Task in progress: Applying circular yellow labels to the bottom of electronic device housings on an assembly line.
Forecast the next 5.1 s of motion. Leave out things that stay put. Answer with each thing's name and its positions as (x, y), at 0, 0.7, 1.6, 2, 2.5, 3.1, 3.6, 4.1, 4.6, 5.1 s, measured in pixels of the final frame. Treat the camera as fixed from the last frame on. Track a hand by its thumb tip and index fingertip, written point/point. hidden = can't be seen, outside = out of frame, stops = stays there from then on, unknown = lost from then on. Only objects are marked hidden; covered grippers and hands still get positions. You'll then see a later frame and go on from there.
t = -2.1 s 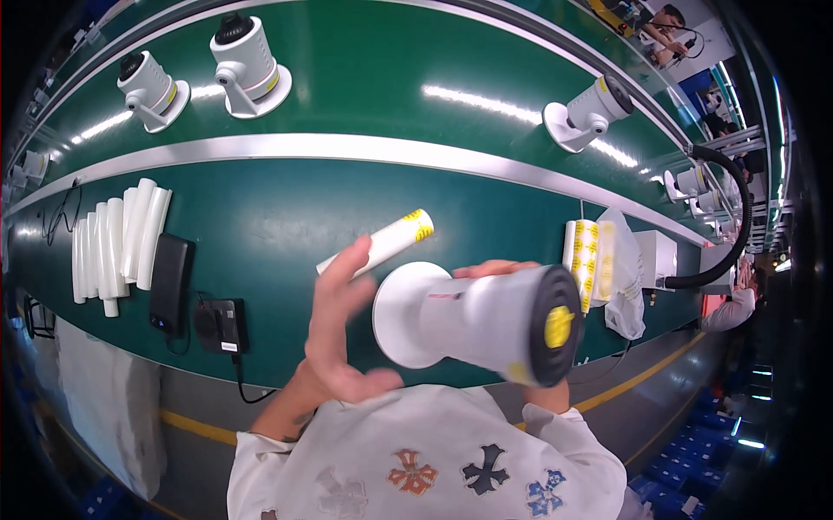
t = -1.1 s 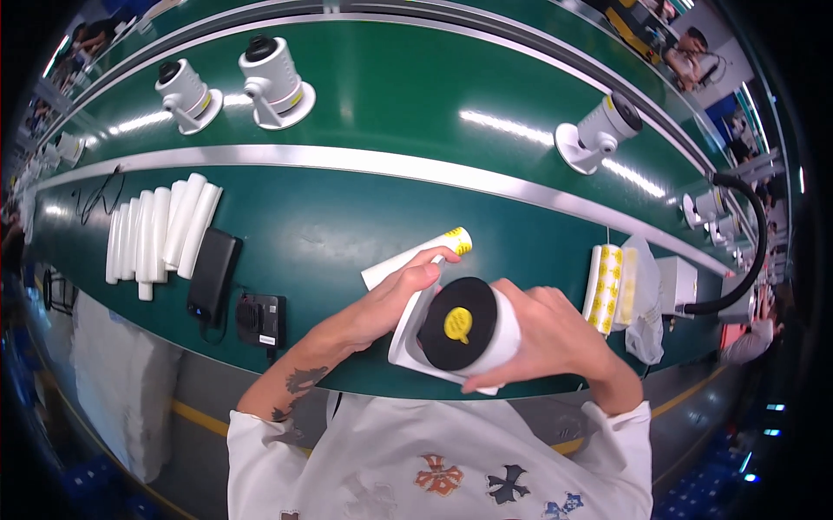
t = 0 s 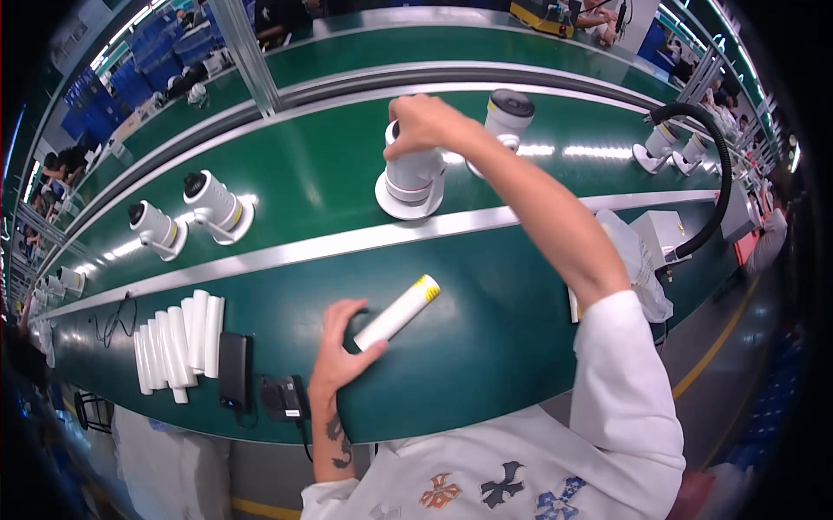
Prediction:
white projector housing with black end: (413, 169) (220, 198) stops
white projector housing with black end: (504, 127) (482, 140) (445, 357) (445, 357) (445, 357) (446, 354) (449, 357) (450, 350) (455, 353) (464, 356)
rolled white sheet of yellow labels: (397, 312) (384, 276) (402, 297) (408, 301) (378, 313) stops
round yellow label: hidden hidden (459, 268) (467, 276) (470, 354) (469, 359) (468, 361) (462, 355) (469, 360) (474, 354)
left hand: (384, 343)/(365, 305) (377, 304)/(363, 281) (386, 316)/(372, 295) (398, 315)/(384, 293) (371, 334)/(354, 313) (437, 396)/(434, 372) (450, 398)/(452, 378) (459, 398)/(460, 367) (475, 403)/(460, 353) (477, 394)/(475, 364)
right hand: (395, 159)/(399, 125) (488, 122)/(507, 77) (489, 315)/(480, 277) (486, 287)/(478, 274) (499, 360)/(508, 350) (491, 354)/(498, 347) (493, 357)/(495, 348) (486, 346)/(481, 321) (484, 332)/(473, 307) (507, 394)/(458, 321)

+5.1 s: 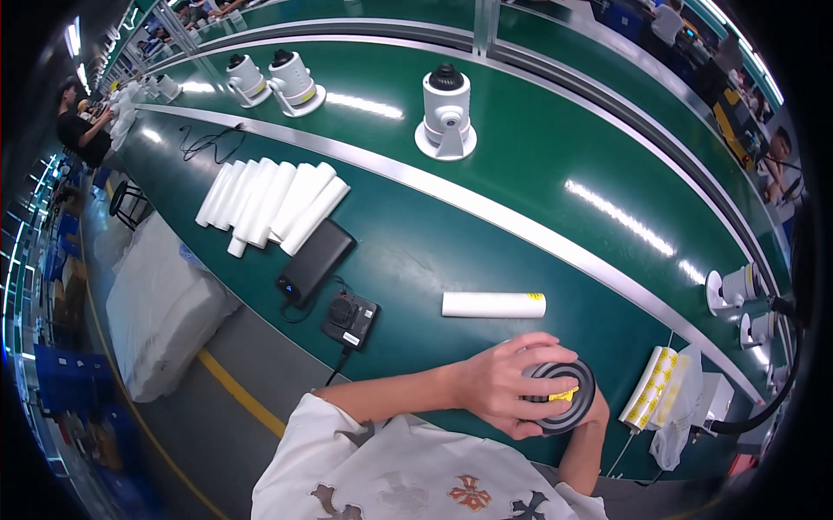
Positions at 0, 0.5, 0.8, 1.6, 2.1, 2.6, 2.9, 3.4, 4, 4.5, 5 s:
white projector housing with black end: (553, 390) (568, 393) (566, 419) (561, 385) (588, 302) (602, 183) (582, 168) stops
white projector housing with black end: (735, 289) (735, 289) (735, 289) (735, 289) (735, 289) (735, 289) (735, 289) (709, 260) (552, 369) (557, 374) (557, 374)
rolled white sheet of yellow labels: (493, 305) (493, 305) (493, 305) (493, 305) (495, 297) (497, 290) (500, 264) (504, 256) (555, 281) (588, 318) (591, 321)
round yellow label: (562, 394) (627, 424) (610, 457) hidden hidden hidden hidden hidden hidden hidden hidden
left hand: (539, 428)/(561, 404) (485, 383)/(519, 316) (483, 355)/(546, 335) (548, 359)/(545, 313) (495, 283)/(509, 251) (476, 304)/(483, 278) (488, 284)/(485, 253) (492, 268)/(491, 249) (531, 295)/(541, 269) (579, 310)/(582, 290) (581, 325)/(596, 286)
right hand: (549, 441)/(557, 352) (554, 467)/(620, 367) (571, 454)/(620, 393) (538, 413)/(570, 378) (603, 337)/(640, 281) (576, 160)/(606, 141) (690, 202)/(711, 208) (684, 259)/(694, 272) (539, 405)/(566, 391) (615, 368)/(629, 354) (594, 326)/(602, 310)

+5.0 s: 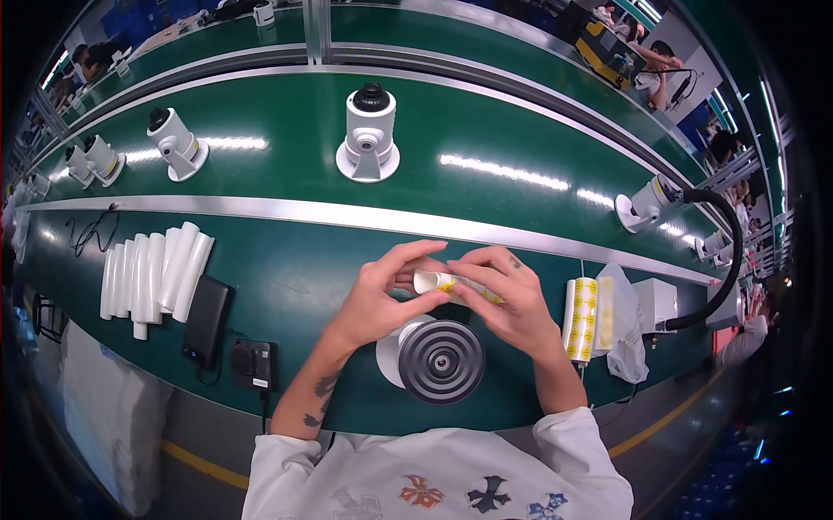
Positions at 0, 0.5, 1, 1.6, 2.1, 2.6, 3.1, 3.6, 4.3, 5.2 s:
white projector housing with black end: (432, 357) (432, 357) (432, 357) (434, 357) (433, 357) (434, 353) (438, 357) (434, 354) (436, 358) (485, 349)
rolled white sheet of yellow labels: (453, 286) (434, 274) (428, 295) stops
round yellow label: hidden (486, 285) (454, 372) (458, 366) (455, 366) (457, 366) (451, 366) (446, 367) (446, 369) (570, 339)
left hand: (443, 294)/(445, 247) (420, 287)/(418, 261) (391, 334)/(391, 303) (419, 391)/(430, 376) (430, 408)/(444, 384) (447, 411)/(453, 380) (452, 416)/(456, 376) (444, 407)/(436, 374) (441, 410)/(431, 369) (368, 324)/(434, 299)
right hand: (460, 290)/(460, 270) (493, 301)/(503, 294) (470, 368)/(477, 365) (473, 359)/(486, 357) (473, 361)/(485, 359) (479, 333)/(484, 305) (472, 340)/(467, 316) (467, 337)/(461, 321) (450, 399)/(423, 323) (551, 385)/(506, 281)

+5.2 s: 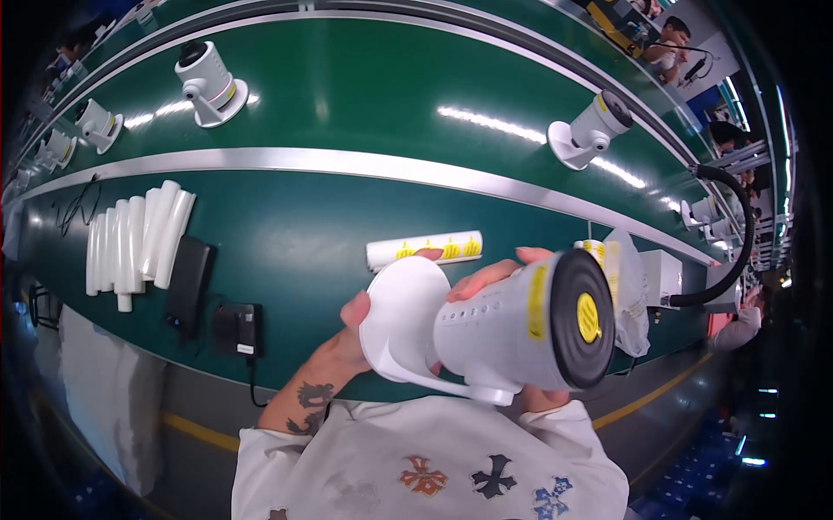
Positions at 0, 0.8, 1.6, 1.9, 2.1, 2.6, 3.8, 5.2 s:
white projector housing with black end: (495, 325) (455, 297) (425, 95) stops
white projector housing with black end: (590, 130) (590, 130) (590, 130) (567, 122) (542, 250) (453, 343) stops
rolled white sheet of yellow labels: (424, 251) (424, 251) (414, 225) (407, 221) (401, 218) (454, 245) (418, 268) (418, 268)
left hand: (358, 289)/(434, 256) (380, 292)/(394, 223) (384, 259)/(378, 230) (382, 251)/(372, 218) (375, 238)/(368, 207) (417, 261)/(416, 216) (389, 300)/(374, 253) (439, 393)/(456, 372)
right hand: (568, 373)/(520, 243) (503, 342)/(480, 251) (539, 82)/(578, 41) (585, 128)/(609, 78) (593, 283)/(616, 180) (486, 395)/(458, 333) (493, 370)/(507, 364) (495, 348)/(507, 346)

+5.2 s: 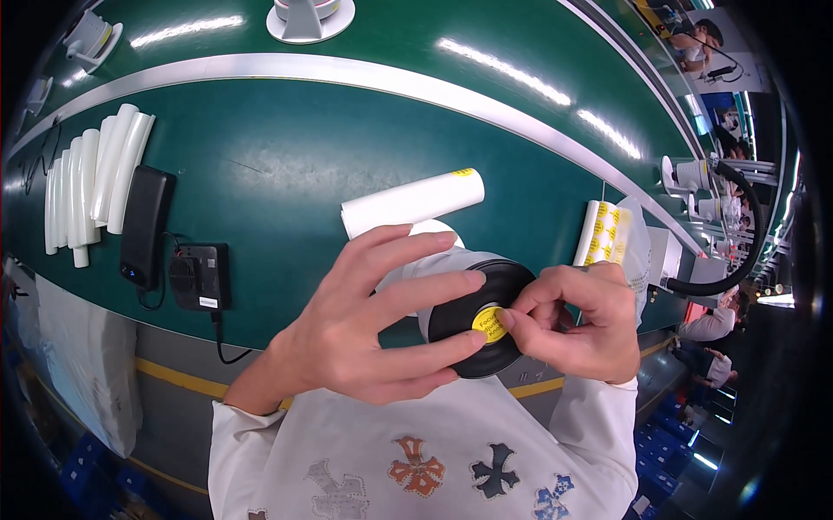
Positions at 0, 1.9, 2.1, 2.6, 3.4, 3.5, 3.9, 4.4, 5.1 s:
white projector housing with black end: (462, 303) (456, 304) (456, 306) (469, 291) (499, 321) (500, 318) (472, 282) (476, 291) (546, 87)
round yellow label: (489, 325) (474, 321) (475, 323) (496, 310) (588, 351) (602, 345) (481, 264) hidden hidden
left hand: (436, 361)/(464, 343) (459, 363)/(462, 329) (461, 362)/(458, 325) (416, 367)/(388, 228) (355, 269)/(430, 204) (358, 266)/(434, 201) (397, 214)/(427, 221) (437, 215)/(431, 223) (349, 188)/(316, 108)
right hand: (509, 314)/(523, 314) (529, 304)/(543, 273) (538, 310)/(553, 268) (474, 327)/(470, 238) (502, 404)/(553, 260) (544, 429)/(586, 266) (480, 354)/(495, 237) (459, 345)/(504, 271) (569, 75)/(591, 40)

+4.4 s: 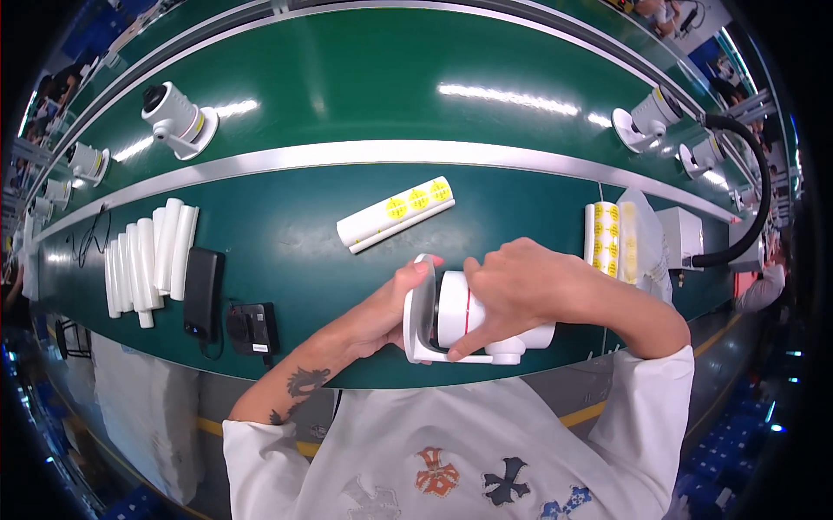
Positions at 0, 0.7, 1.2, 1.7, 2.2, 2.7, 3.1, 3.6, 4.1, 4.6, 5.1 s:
white projector housing with black end: (479, 315) (487, 123) (446, 68) stops
white projector housing with black end: (647, 118) (647, 118) (647, 118) (619, 109) (537, 223) (448, 304) (449, 299) (449, 299) (449, 299) (459, 304) (463, 307)
rolled white sheet of yellow labels: (396, 214) (396, 214) (390, 204) (392, 203) (390, 202) (458, 217) (460, 214) (445, 221) (393, 245) (375, 238) (375, 238)
round yellow label: hidden hidden hidden hidden hidden hidden hidden hidden (549, 286) (541, 317) (555, 328)
left hand: (425, 255)/(437, 265) (349, 247)/(319, 192) (365, 232)/(354, 206) (376, 227)/(366, 204) (369, 225)/(360, 201) (422, 237)/(427, 205) (438, 236)/(444, 213) (432, 242)/(430, 218) (374, 291)/(359, 251) (434, 311)/(440, 265) (443, 270)/(444, 253)
right hand: (462, 361)/(498, 291) (495, 106)/(515, 61) (589, 50)/(622, 47) (607, 122)/(614, 127) (535, 266)/(552, 250) (471, 346)/(474, 320) (491, 236)/(485, 214) (481, 237)/(486, 228) (557, 302)/(579, 285) (549, 338)/(564, 309) (557, 347)/(574, 318)

